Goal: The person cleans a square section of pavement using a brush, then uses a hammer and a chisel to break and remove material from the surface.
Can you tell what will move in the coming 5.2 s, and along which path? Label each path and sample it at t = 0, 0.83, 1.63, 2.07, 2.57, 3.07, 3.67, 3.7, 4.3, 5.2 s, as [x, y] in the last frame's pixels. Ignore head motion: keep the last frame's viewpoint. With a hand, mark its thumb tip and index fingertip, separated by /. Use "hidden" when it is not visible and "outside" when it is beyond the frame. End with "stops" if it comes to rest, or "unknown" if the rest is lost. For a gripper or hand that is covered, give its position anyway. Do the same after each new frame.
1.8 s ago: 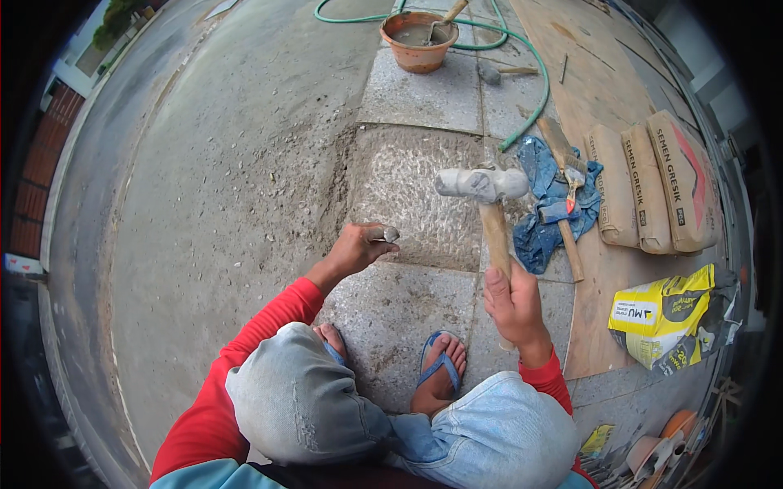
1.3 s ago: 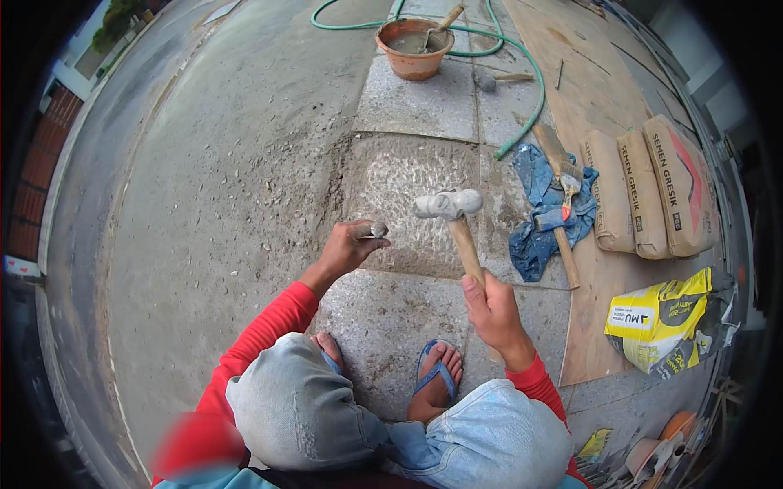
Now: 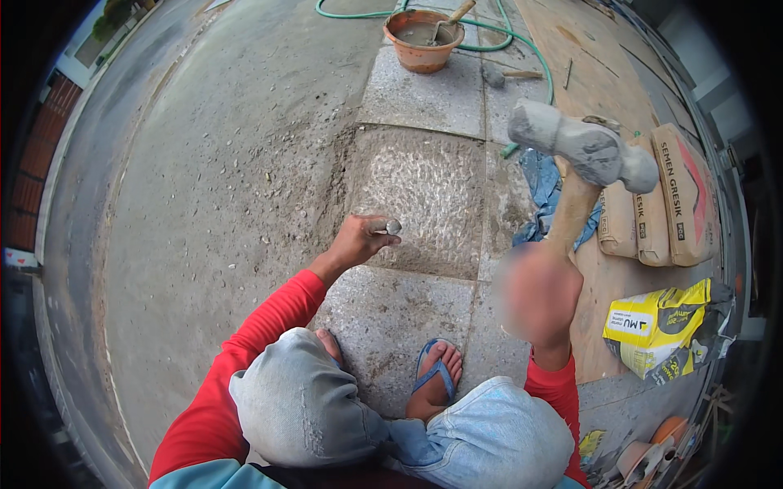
ball-peen hammer with wooden handle: [581, 187] [421, 238] [511, 199] [454, 221] [443, 232] [444, 245] [455, 244] [465, 238] [505, 229] [454, 257]
steel chisel: [390, 227] [383, 230] [395, 223] [392, 227] [401, 234] [401, 239] [416, 241] stops
left hand: [398, 242]/[396, 228] [398, 241]/[399, 224] [405, 236]/[403, 223] [404, 240]/[401, 227] [409, 244]/[409, 230] [416, 250]/[415, 236] [421, 253]/[422, 239] [421, 253]/[421, 239] [423, 253]/[425, 238] [426, 253]/[428, 240]
right hand: [531, 264]/[513, 286] [444, 274]/[453, 282] [489, 273]/[488, 282] [460, 268]/[469, 285] [456, 272]/[466, 290] [464, 282]/[473, 295] [472, 287]/[479, 299] [477, 287]/[481, 300] [510, 284]/[503, 305] [487, 295]/[487, 308]

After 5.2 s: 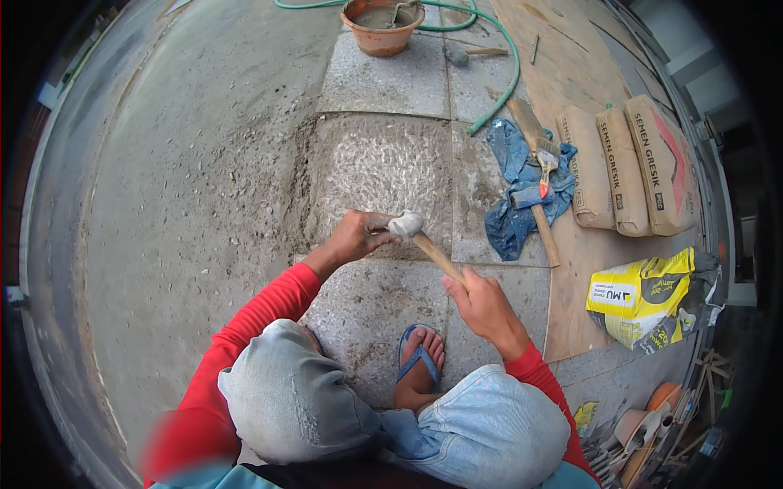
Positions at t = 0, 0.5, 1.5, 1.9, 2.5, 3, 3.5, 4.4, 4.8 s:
ball-peen hammer with wooden handle: [422, 242] [497, 245] [638, 242] [524, 199] [587, 205] [525, 209] [505, 226] [454, 250] [627, 292]
steel chisel: [384, 230] [399, 216] [404, 216] [396, 208] [403, 216] [407, 211] [399, 217] [408, 234] [412, 233]
left hand: [396, 238]/[396, 226] [403, 229]/[404, 221] [408, 229]/[407, 216] [403, 224]/[404, 209] [409, 231]/[408, 217] [413, 227]/[412, 213] [409, 232]/[407, 220] [421, 244]/[420, 231] [416, 248]/[415, 235]
right hand: [459, 278]/[462, 291] [488, 270]/[483, 282] [570, 282]/[534, 284] [516, 264]/[499, 282] [550, 268]/[523, 289] [511, 269]/[507, 290] [504, 272]/[496, 296] [468, 283]/[486, 300] [572, 318]/[537, 325]

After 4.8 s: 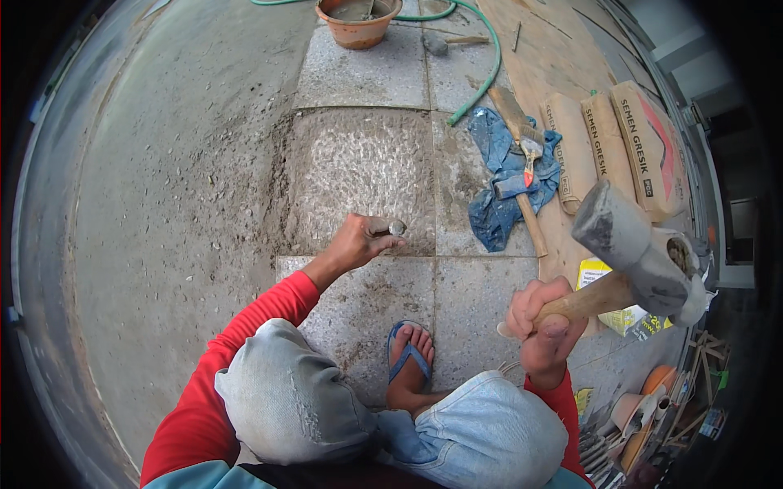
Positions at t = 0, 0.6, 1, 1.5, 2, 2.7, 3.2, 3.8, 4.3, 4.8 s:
ball-peen hammer with wooden handle: [619, 287] [552, 283] [567, 227] [537, 214] [524, 210] [608, 253] [620, 240] [629, 270] [593, 248] [548, 224]
steel chisel: [394, 229] [394, 232] [400, 230] [399, 213] [408, 216] [430, 228] [427, 237] [431, 237] [418, 238] [373, 197]
left hand: [399, 244]/[397, 230] [398, 248]/[395, 233] [405, 241]/[400, 231] [410, 228]/[406, 212] [420, 229]/[418, 220] [434, 244]/[430, 232] [430, 251]/[430, 239] [435, 250]/[434, 235] [425, 254]/[420, 245] [382, 208]/[379, 200]
right hand: [562, 316]/[525, 321] [503, 300]/[493, 310] [531, 288]/[515, 308] [525, 280]/[518, 304] [527, 275]/[516, 298] [555, 302]/[540, 313] [573, 297]/[548, 317] [575, 310]/[548, 324] [548, 298]/[532, 312] [533, 279]/[524, 297]

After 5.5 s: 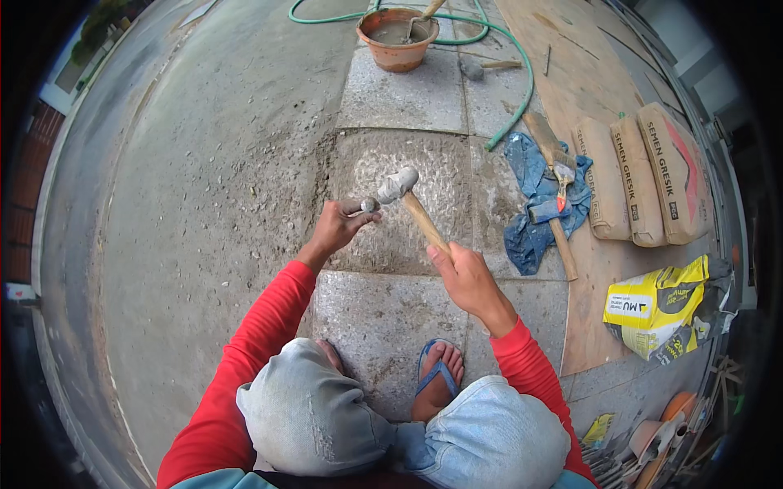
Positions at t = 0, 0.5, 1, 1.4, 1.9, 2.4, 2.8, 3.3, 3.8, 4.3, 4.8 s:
ball-peen hammer with wooden handle: [411, 203] [417, 205] [405, 203] [555, 182] [612, 122] [518, 122] [409, 191] [379, 213] [365, 222] [362, 215] [364, 225]
steel chisel: [367, 207] [377, 202] [365, 204] [364, 195] [365, 194] [353, 211] [349, 209] [346, 220] [342, 223] [339, 220] [331, 216]
left hand: [378, 216]/[378, 209] [390, 211]/[386, 204] [379, 214]/[377, 207] [372, 206]/[371, 197] [376, 204]/[372, 197] [362, 217]/[362, 211] [361, 219]/[360, 210] [356, 227]/[355, 215] [352, 230]/[352, 219] [350, 225]/[349, 214] [342, 226]/[341, 214]
right hand: [429, 248]/[446, 263] [433, 247]/[447, 259] [419, 245]/[438, 257] [485, 234]/[465, 252] [512, 203]/[493, 226] [483, 231]/[473, 250] [426, 246]/[443, 262] [405, 258]/[427, 269] [388, 258]/[413, 268] [387, 250]/[404, 257] [389, 258]/[395, 251]

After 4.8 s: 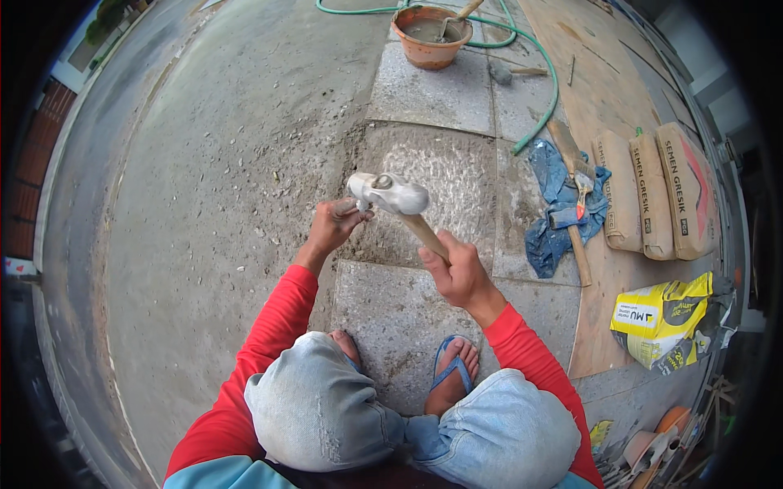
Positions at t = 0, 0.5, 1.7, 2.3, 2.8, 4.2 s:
ball-peen hammer with wooden handle: [407, 216] [463, 220] [414, 241] [428, 237] [421, 253] [547, 213]
steel chisel: [360, 207] [357, 214] [374, 232] [389, 234] [377, 240] [403, 246]
left hand: [370, 217]/[370, 205] [365, 223]/[366, 213] [393, 240]/[392, 229] [404, 248]/[403, 233] [397, 245]/[396, 233] [409, 255]/[410, 247]
right hand: [433, 250]/[433, 245] [443, 267]/[438, 263] [449, 271]/[465, 277] [456, 272]/[469, 280] [450, 284]/[461, 283] [527, 286]/[519, 304]

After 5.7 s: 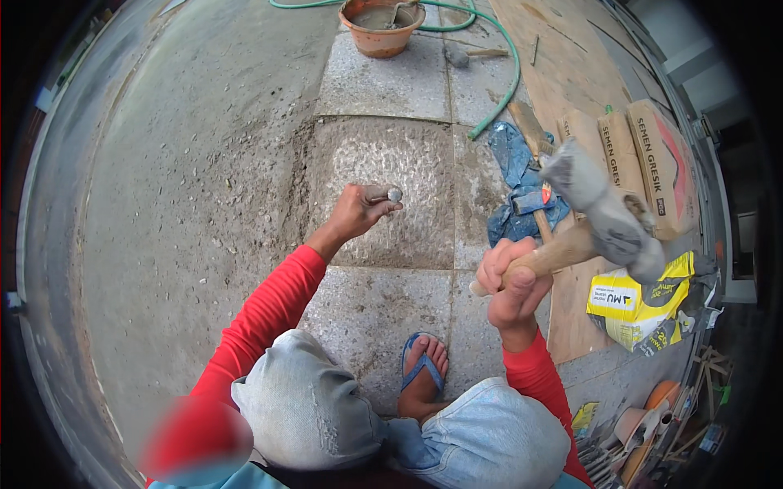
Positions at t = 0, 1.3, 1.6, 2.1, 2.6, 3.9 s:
ball-peen hammer with wooden handle: [580, 240] [462, 230] [668, 249] [625, 200] [545, 197] [645, 246]
steel chisel: [393, 196] [415, 214] [413, 212] [417, 212] [411, 206] [423, 195]
left hand: [397, 209]/[397, 199] [422, 225]/[424, 213] [420, 223]/[420, 213] [420, 225]/[418, 216] [417, 221]/[413, 213] [427, 207]/[428, 197]
right hand: [511, 260]/[490, 260] [480, 278]/[484, 291] [583, 285]/[551, 298] [570, 273]/[544, 293] [532, 269]/[517, 292] [563, 274]/[531, 284]

